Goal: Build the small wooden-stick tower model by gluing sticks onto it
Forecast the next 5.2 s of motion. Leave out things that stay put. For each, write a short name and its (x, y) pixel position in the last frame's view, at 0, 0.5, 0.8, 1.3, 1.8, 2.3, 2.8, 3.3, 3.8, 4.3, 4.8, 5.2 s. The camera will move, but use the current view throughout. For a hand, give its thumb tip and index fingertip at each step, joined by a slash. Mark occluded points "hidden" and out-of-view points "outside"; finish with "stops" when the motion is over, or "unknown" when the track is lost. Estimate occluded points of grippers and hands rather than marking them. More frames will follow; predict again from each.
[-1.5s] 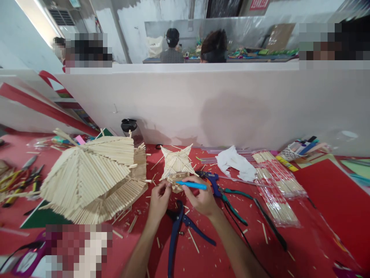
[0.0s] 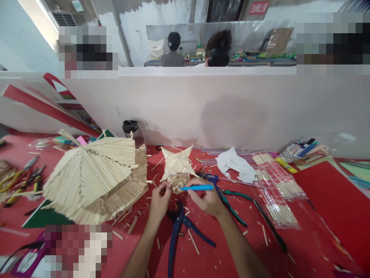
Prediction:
blue pen: (198, 188) (210, 192) (202, 199) (199, 199) (200, 204) (193, 207) (198, 208) (213, 210) (210, 208) (218, 201) (196, 195) (193, 195)
short wooden stick: (173, 185) (174, 185) (174, 185) (174, 186) (175, 186) (187, 211) (183, 212) (188, 204) (194, 207) (193, 202) (188, 200) (187, 202)
left hand: (171, 184)/(171, 193) (171, 184)/(170, 194) (170, 184)/(170, 193) (170, 184)/(170, 193) (170, 184)/(170, 193) (180, 209)/(182, 212) (178, 213)/(178, 216) (185, 205)/(185, 207) (191, 208)/(192, 209) (188, 204)/(189, 205) (184, 202)/(182, 206) (183, 202)/(181, 207)
right hand: (190, 190)/(187, 189) (206, 196)/(207, 196) (202, 204)/(200, 197) (200, 202)/(199, 200) (193, 204)/(198, 205) (184, 206)/(182, 206) (193, 205)/(191, 207) (211, 212)/(206, 204) (209, 211)/(203, 203) (215, 204)/(209, 201) (195, 202)/(192, 198) (199, 204)/(198, 193)

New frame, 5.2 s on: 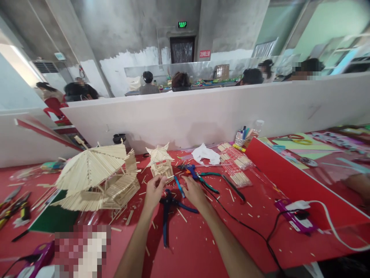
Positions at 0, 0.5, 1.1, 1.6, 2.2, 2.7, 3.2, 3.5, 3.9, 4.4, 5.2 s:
dark blue cutting shears: (171, 207) (168, 210) (180, 198) (177, 189) (181, 187) (181, 191) (182, 191) (181, 191) stops
short wooden stick: (169, 178) (165, 178) (155, 177) (157, 178) (162, 184) (162, 191) stops
left hand: (166, 177)/(166, 184) (162, 177)/(162, 184) (153, 176)/(153, 185) (158, 178)/(156, 185) (161, 187)/(160, 176) (165, 196)/(168, 186) (164, 195)/(168, 186) (163, 195)/(168, 186) (162, 194)/(169, 186) (164, 197)/(170, 186) (162, 198)/(169, 189)
right hand: (182, 185)/(181, 179) (156, 226)/(164, 197) (174, 195)/(169, 183) (168, 186)/(162, 180) (175, 189)/(166, 185) (176, 194)/(168, 189) (178, 195)/(169, 191) (177, 196)/(170, 193) (177, 195)/(172, 197) (177, 195)/(174, 199) (175, 199)/(173, 198)

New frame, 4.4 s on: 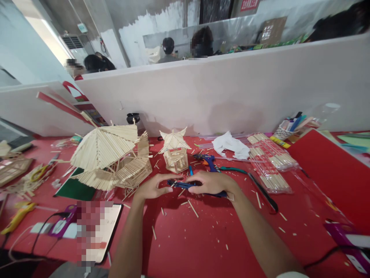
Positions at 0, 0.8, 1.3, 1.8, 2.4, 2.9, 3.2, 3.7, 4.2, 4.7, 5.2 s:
dark blue cutting shears: (194, 186) (192, 188) (190, 188) (188, 191) (187, 189) (187, 188) (186, 186) (187, 189) (185, 203) stops
short wooden stick: (175, 181) (174, 183) (173, 183) (174, 186) (171, 186) (171, 186) (172, 184) (173, 185) (170, 176) (173, 171) (174, 162)
left hand: (174, 190)/(182, 178) (172, 190)/(181, 180) (170, 187)/(179, 180) (171, 190)/(180, 183) (170, 192)/(179, 183) (170, 191)/(179, 184) (171, 188)/(178, 183) (171, 186)/(175, 185) (169, 176)/(165, 170) (172, 171)/(169, 167) (169, 164)/(166, 162)
right hand: (189, 190)/(186, 192) (187, 194)/(184, 190) (184, 192)/(187, 196) (184, 192)/(185, 197) (181, 191)/(190, 199) (181, 190)/(189, 198) (180, 188)/(188, 192) (182, 192)/(191, 192) (180, 209)/(184, 198) (176, 171)/(173, 170) (178, 160)/(175, 161)

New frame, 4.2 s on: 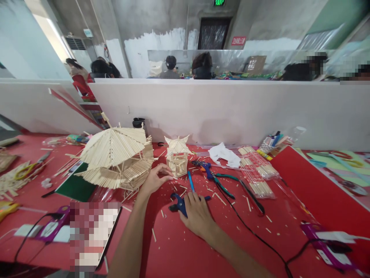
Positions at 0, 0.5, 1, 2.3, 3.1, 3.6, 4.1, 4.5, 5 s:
short wooden stick: (174, 178) (177, 173) (177, 165) stops
left hand: (174, 177)/(170, 172) (177, 172)/(173, 170) (173, 167)/(170, 165) (175, 171)/(177, 167) (174, 172)/(178, 166) (175, 171)/(179, 165) (174, 172)/(171, 162) (174, 172)/(174, 165) (174, 171)/(174, 165)
right hand: (181, 210)/(184, 201) (180, 173)/(177, 172) (182, 163)/(179, 164) stops

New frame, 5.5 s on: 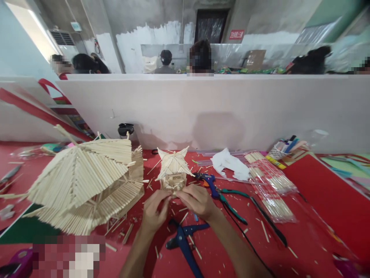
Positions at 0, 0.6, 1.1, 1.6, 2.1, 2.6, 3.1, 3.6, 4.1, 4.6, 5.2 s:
blue hot glue gun: (209, 181) (205, 179) (206, 178) (217, 168) (220, 185) (202, 188) (199, 189) (198, 190) (206, 187) stops
left hand: (168, 198)/(172, 196) (168, 195)/(170, 195) (172, 195)/(174, 196) (173, 196)/(175, 196) (174, 197)/(176, 198) (176, 199)/(179, 200) stops
right hand: (180, 196)/(176, 194) (200, 178)/(202, 183) (207, 181)/(213, 186) (222, 174)/(218, 173) (222, 193)/(220, 192) (197, 192)/(201, 192) (194, 192)/(200, 195) (194, 192)/(199, 196) (201, 190)/(206, 191) (198, 192)/(207, 194) (199, 190)/(210, 193)

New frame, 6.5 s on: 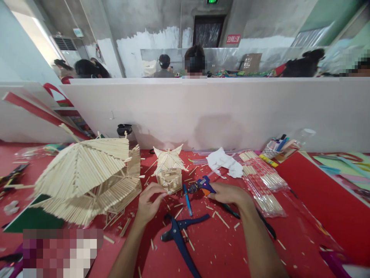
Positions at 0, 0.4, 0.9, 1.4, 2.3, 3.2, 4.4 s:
short wooden stick: (169, 193) (170, 192) (172, 196) (171, 192) (169, 184) (170, 183) (171, 182)
left hand: (166, 192)/(166, 194) (166, 191)/(165, 193) (173, 197)/(171, 200) (170, 194)/(166, 194) (169, 190)/(169, 189) stops
right hand: (208, 196)/(207, 194) (205, 198)/(206, 195) (178, 197)/(175, 199) (176, 193)/(174, 194) (173, 183)/(169, 184) (175, 183)/(168, 181) (181, 181)/(172, 180)

